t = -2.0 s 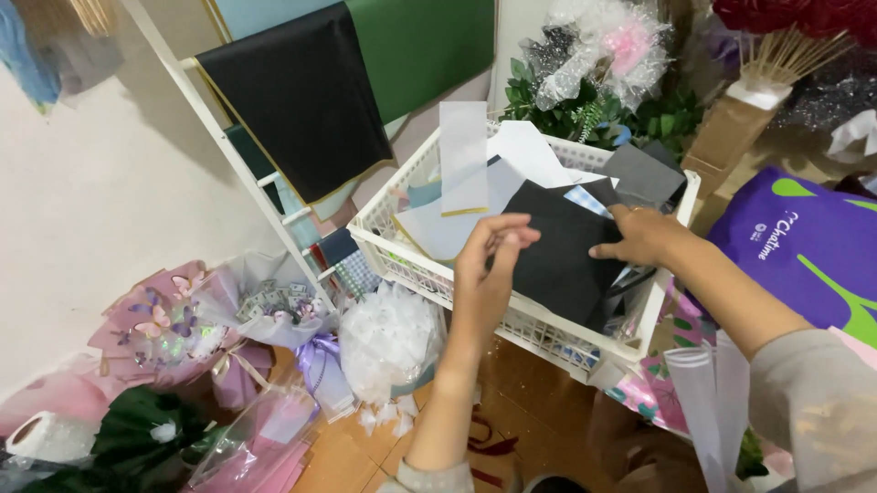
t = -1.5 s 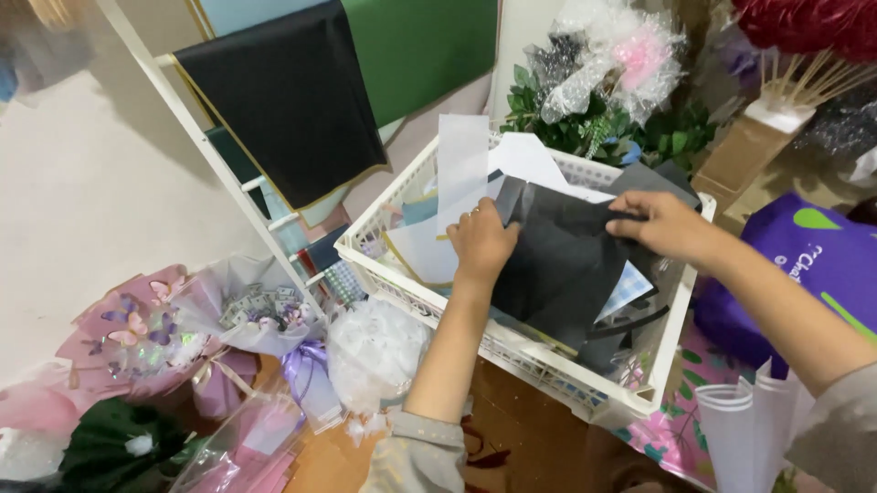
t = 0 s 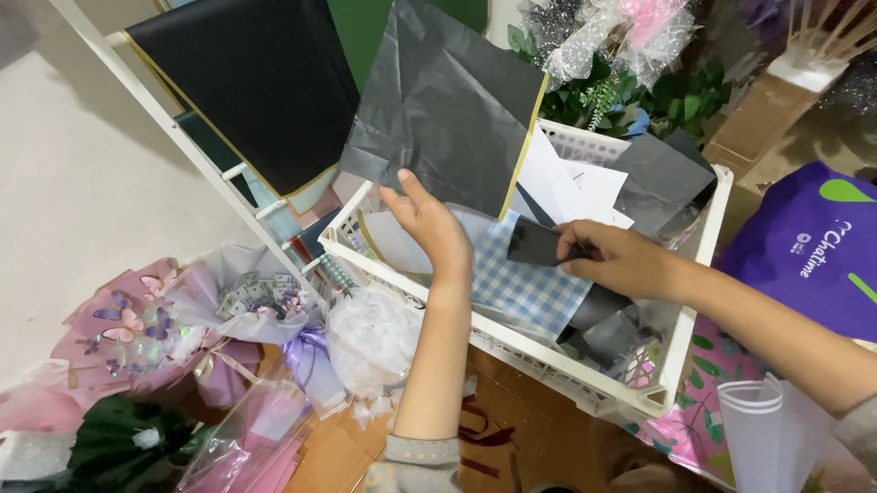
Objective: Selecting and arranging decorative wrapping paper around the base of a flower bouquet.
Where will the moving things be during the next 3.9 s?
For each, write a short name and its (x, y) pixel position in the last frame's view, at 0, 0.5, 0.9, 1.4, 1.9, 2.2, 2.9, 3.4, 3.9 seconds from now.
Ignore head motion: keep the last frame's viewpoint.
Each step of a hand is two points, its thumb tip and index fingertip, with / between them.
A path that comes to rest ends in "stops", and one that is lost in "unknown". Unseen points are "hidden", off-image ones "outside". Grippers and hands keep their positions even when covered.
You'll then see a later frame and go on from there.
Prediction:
black paper sheet with gold edge: (445, 110) (444, 113) (446, 116) (462, 113) (466, 110) (468, 111) (552, 202) (527, 279) (527, 279)
red paper sheet with gold border: hidden (602, 247) (622, 225) (649, 195) (679, 162) (708, 97) (734, 102) (580, 219) (573, 253)
plain black paper sheet: (541, 246) (539, 285) (608, 260) (623, 237) stops
left hand: (400, 175)/(377, 192) (405, 168)/(380, 161) (405, 164)/(384, 152) (410, 165)/(384, 152) (409, 167)/(412, 146) (409, 169)/(413, 152) (471, 180)/(407, 145) (452, 165)/(455, 150) (471, 196)/(493, 165)
right hand: (567, 271)/(561, 260) (545, 333)/(539, 307) (622, 231)/(610, 225) (634, 236)/(633, 243) (739, 84)/(759, 73) (833, 34)/(844, 10) outside (597, 220)/(570, 223) (667, 205)/(659, 198)

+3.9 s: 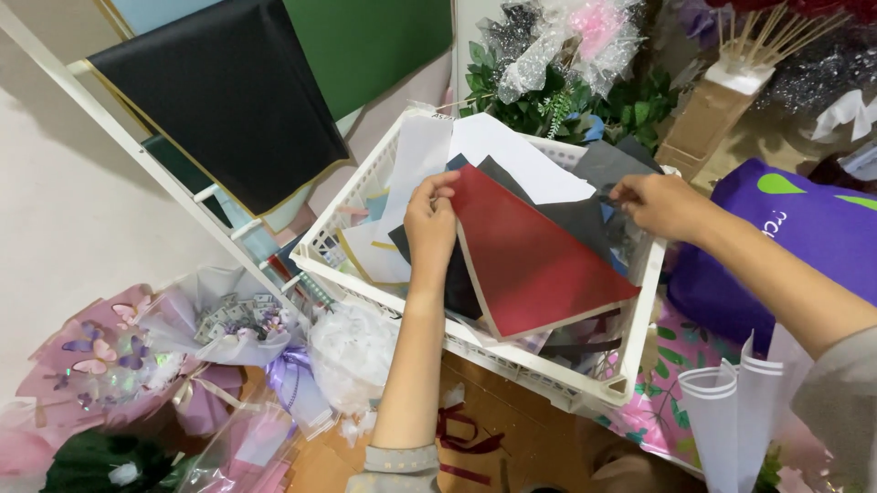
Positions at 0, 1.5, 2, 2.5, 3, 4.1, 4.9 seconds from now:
red paper sheet with gold border: (532, 257) (453, 227) stops
blue paper sheet: hidden (539, 168) (372, 114) (381, 115) (375, 160) outside outside
small red paper sheet: hidden hidden (557, 202) (524, 272) (799, 365) outside outside
left hand: (437, 208)/(456, 178) (459, 184)/(451, 168) (359, 208)/(349, 198) (369, 196)/(359, 183) (362, 217)/(376, 227) outside outside
right hand: (624, 207)/(617, 201) (617, 133)/(616, 108) (577, 195)/(570, 174) (562, 270)/(544, 294) outside/(835, 431) outside outside

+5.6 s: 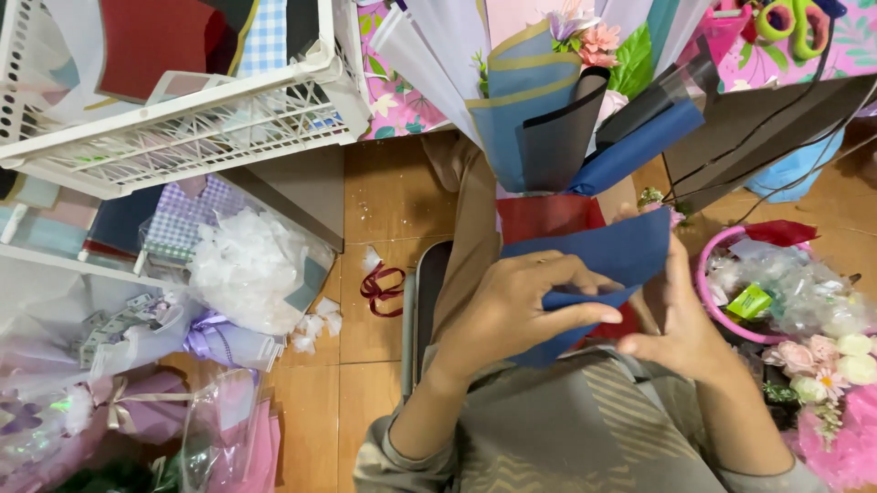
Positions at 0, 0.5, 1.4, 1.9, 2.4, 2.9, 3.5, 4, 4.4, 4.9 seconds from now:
blue paper sheet: (596, 267) (605, 294) (597, 329) (588, 311) (582, 312) (613, 276) (616, 295) (558, 298) (554, 269) (524, 254)
left hand: (615, 316)/(588, 303) (629, 272)/(590, 215) (615, 283)/(620, 293) (611, 260)/(606, 277) (613, 272)/(612, 281) (591, 278)/(573, 295) (580, 316)/(572, 312) (489, 250)/(501, 248) (572, 291)/(552, 244) (585, 283)/(555, 237)
right hand: (622, 346)/(646, 215) (595, 300)/(604, 290) (668, 297)/(670, 295) (634, 262)/(642, 259) (630, 266)/(640, 273) (668, 254)/(679, 265) (691, 239)/(677, 238) (586, 237)/(594, 245) (552, 229)/(559, 224) (563, 230)/(566, 217)

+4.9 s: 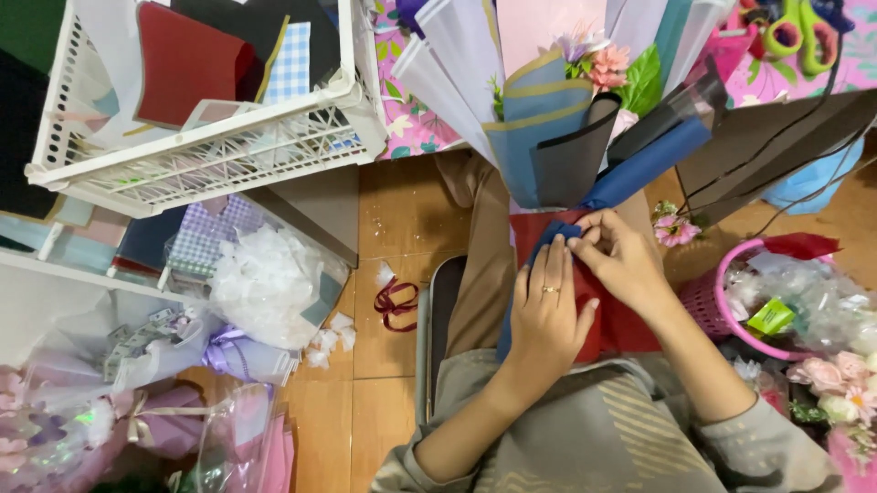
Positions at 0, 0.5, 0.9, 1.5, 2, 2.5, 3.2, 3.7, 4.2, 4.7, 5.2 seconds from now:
blue paper sheet: (537, 267) (523, 275) (517, 283) (519, 282) (520, 281) (519, 281) (518, 278) (519, 280) (520, 281) (520, 285) (518, 288)
left hand: (598, 295)/(568, 250) (589, 288)/(565, 243) (580, 288)/(562, 243) stops
right hand: (575, 243)/(578, 230) (772, 63)/(774, 48) (740, 50)/(743, 42) (723, 15)/(737, 27) (724, 25)/(744, 24) (782, 15)/(791, 20) (777, 90)/(791, 104) (748, 107)/(769, 106) (748, 70)/(753, 77) (784, 60)/(793, 47) unknown

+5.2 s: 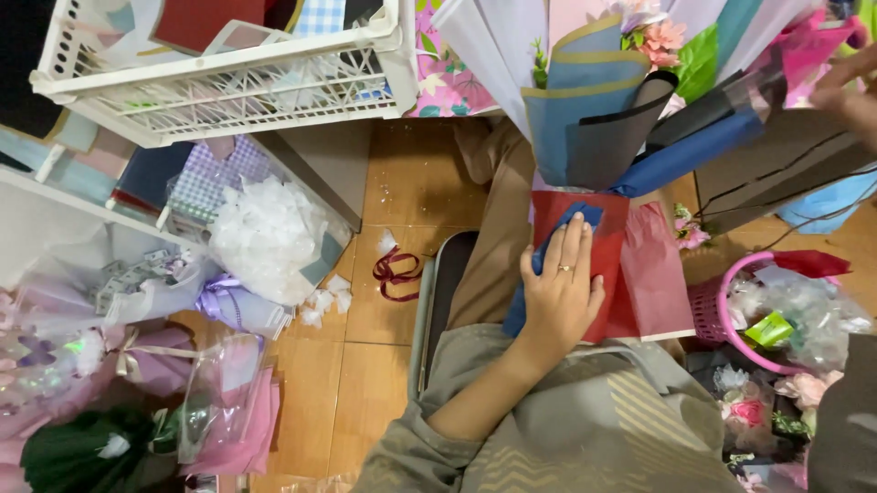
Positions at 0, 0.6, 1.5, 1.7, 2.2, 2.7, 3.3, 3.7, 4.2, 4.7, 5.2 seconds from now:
blue paper sheet: (534, 267) (535, 271) (530, 267) (534, 261) (538, 258) (544, 253) (551, 249) (537, 252) (573, 242) (573, 246) (571, 267)
left hand: (595, 274)/(587, 227) (596, 277)/(584, 235) (595, 273)/(582, 233) (595, 273)/(581, 235) (596, 274)/(585, 227) (594, 275)/(586, 224) (599, 274)/(586, 223) (594, 272)/(582, 223) (591, 271)/(562, 229) (593, 281)/(556, 231) (535, 310)/(516, 314)

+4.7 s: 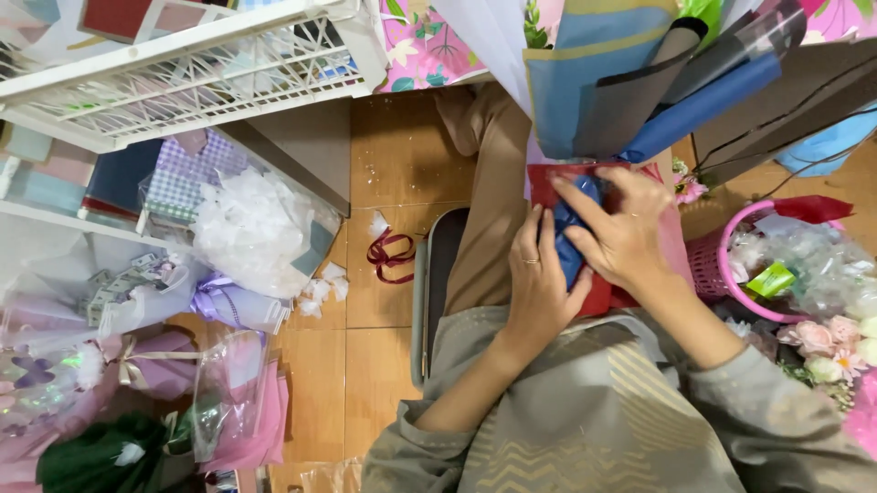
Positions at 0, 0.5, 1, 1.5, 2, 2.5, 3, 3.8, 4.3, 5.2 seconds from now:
blue paper sheet: (569, 236) (568, 258) (596, 243) stops
small red paper sheet: (671, 246) (658, 243) (798, 218) (627, 279) (634, 286) (648, 317) (665, 322) (695, 312) (679, 319) (797, 261)
left hand: (592, 262)/(549, 213) (533, 298)/(513, 303) (512, 259)/(523, 224) (646, 275)/(637, 266) (630, 276)/(639, 264) (652, 285)/(649, 275) (668, 268)/(658, 285) (696, 273)/(686, 268) (705, 272)/(710, 245) (695, 323)/(690, 327)
right hand: (573, 228)/(566, 182) (667, 224)/(663, 226) (802, 229)/(800, 208) (622, 288)/(626, 286) (659, 279)/(662, 250) (681, 288)/(677, 284) (695, 281)/(703, 268) (713, 263)/(722, 257) (715, 258)/(729, 252) outside

